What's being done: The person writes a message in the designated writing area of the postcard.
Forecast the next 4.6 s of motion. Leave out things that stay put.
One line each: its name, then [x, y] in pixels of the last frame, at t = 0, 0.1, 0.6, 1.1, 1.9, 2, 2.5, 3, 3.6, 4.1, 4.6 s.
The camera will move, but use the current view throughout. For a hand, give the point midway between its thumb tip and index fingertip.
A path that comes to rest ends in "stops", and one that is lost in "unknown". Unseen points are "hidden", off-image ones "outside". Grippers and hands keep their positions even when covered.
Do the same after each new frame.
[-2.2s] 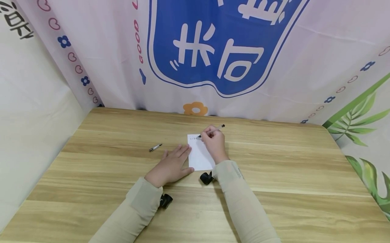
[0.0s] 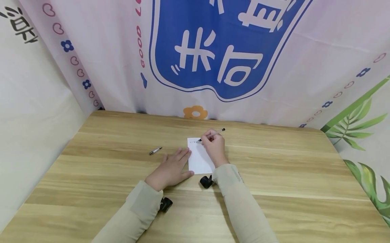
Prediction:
clear pen with black grip: [211, 136] [211, 136] [211, 136] [210, 135] [212, 135] [212, 135] [212, 135] [211, 135] [211, 135] [213, 134] [220, 134]
right hand: [197, 137] [197, 137] [197, 137] [197, 137] [198, 136] [198, 137] [198, 137] [198, 136] [198, 137] [199, 136] [205, 133]

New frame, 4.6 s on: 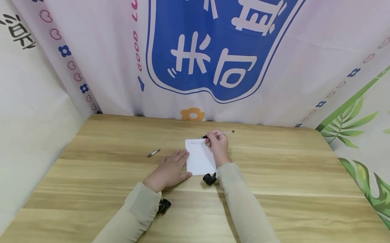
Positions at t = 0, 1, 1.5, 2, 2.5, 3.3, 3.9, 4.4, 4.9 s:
clear pen with black grip: [217, 135] [227, 142] [225, 141] stops
pen cap with black clip: [154, 153] [154, 153] [154, 153] [154, 153] [155, 153] [154, 153] [160, 152] [170, 153] [180, 153]
left hand: [184, 163] [185, 162] [181, 146] [153, 141] [148, 153] [146, 153] [151, 151] [161, 152] [171, 154]
right hand: [202, 135] [213, 140] [212, 140] stops

